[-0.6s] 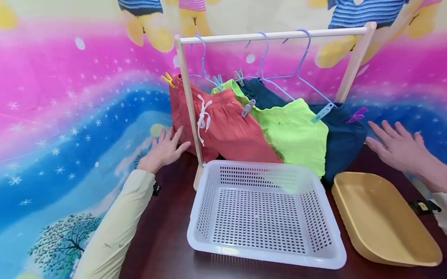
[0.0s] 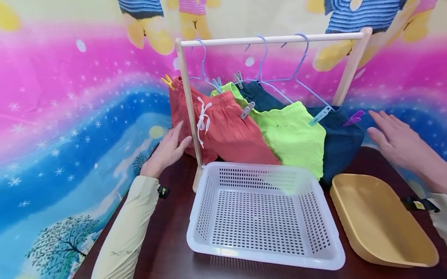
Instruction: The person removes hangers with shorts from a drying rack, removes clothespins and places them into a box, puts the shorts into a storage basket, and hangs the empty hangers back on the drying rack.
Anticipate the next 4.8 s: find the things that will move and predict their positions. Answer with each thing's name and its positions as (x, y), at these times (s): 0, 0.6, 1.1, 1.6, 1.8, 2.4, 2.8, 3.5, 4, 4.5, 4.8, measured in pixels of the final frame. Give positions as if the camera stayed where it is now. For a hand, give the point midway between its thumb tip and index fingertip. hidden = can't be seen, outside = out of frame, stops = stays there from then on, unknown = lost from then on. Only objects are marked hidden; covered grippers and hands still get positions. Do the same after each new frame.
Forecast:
coral red shorts with white drawstring: (222, 130) (222, 130) (222, 130) (222, 130) (222, 130) (222, 130) (222, 130) (222, 130) (224, 129) (230, 123) (240, 123)
light blue wire hanger: (204, 77) (204, 77) (204, 77) (204, 77) (204, 77) (204, 77) (204, 77) (204, 77) (204, 76) (216, 66) (227, 61)
gray clothespin: (247, 111) (247, 111) (247, 111) (247, 111) (247, 111) (247, 111) (247, 111) (247, 111) (251, 106) (268, 96) (286, 95)
yellow clothespin: (168, 82) (168, 82) (168, 82) (168, 82) (168, 82) (168, 82) (168, 82) (168, 82) (169, 88) (175, 78) (177, 70)
left hand: (188, 130) (190, 124) (191, 123) (193, 120) (195, 118) stops
right hand: (373, 118) (378, 103) (352, 100) (318, 105) (305, 108) (267, 120) (257, 119) (246, 119) (252, 119) (267, 108) (285, 108)

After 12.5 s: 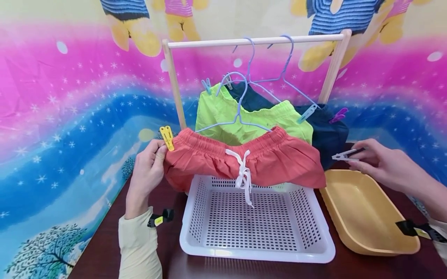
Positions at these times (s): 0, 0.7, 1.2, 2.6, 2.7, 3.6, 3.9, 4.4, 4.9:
light blue wire hanger: (238, 118) (242, 120) (246, 121) (250, 123) stops
gray clothespin: (346, 156) (346, 173) (343, 186) (347, 197) stops
yellow clothespin: (167, 138) (169, 138) (173, 138) (177, 139) stops
left hand: (169, 148) (171, 148) (174, 148) (178, 149) stops
right hand: (355, 159) (354, 175) (352, 188) (355, 175) (355, 174) (335, 153) (318, 151) (273, 156) (233, 159)

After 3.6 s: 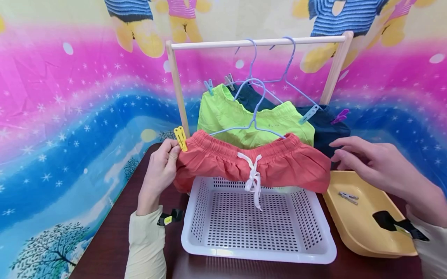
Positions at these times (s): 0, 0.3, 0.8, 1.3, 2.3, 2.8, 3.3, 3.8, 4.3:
light blue wire hanger: (254, 124) (254, 124) (252, 123) (254, 123) (259, 126) (264, 129) stops
yellow clothespin: (181, 139) (181, 139) (179, 138) (180, 138) (186, 140) (189, 138) (190, 144) (189, 142) (195, 138)
left hand: (182, 148) (182, 148) (181, 148) (181, 148) (188, 148) stops
right hand: (336, 154) (319, 152) (274, 156) (235, 159) (196, 144) (188, 137) (190, 142) (188, 143) (194, 134)

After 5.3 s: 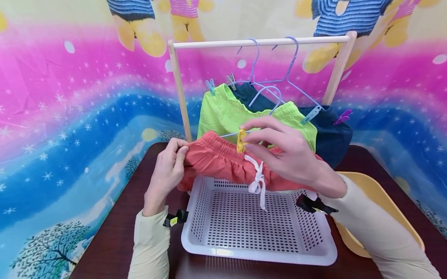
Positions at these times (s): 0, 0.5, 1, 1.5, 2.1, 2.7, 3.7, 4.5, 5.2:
yellow clothespin: (242, 141) (272, 150) (302, 157) (326, 169) (346, 182) (366, 201) (364, 209) stops
right hand: (247, 148) (281, 156) (312, 165) (335, 175) (349, 182) (361, 196) (364, 200) (354, 180) (338, 171)

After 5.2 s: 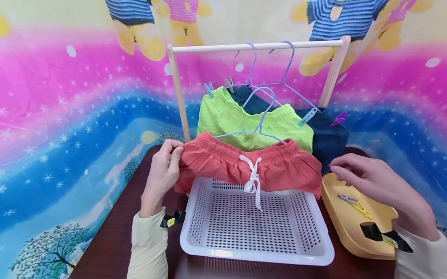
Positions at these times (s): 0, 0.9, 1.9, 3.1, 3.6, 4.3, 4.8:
light blue wire hanger: (259, 129) (260, 128) (254, 123) (236, 140) (227, 150) (221, 147) (217, 143)
left hand: (184, 148) (184, 148) (184, 148) (204, 157) (209, 161) (204, 160) (202, 158)
right hand: (335, 171) (308, 163) (307, 147) (300, 153) (294, 162) (308, 163) (328, 165)

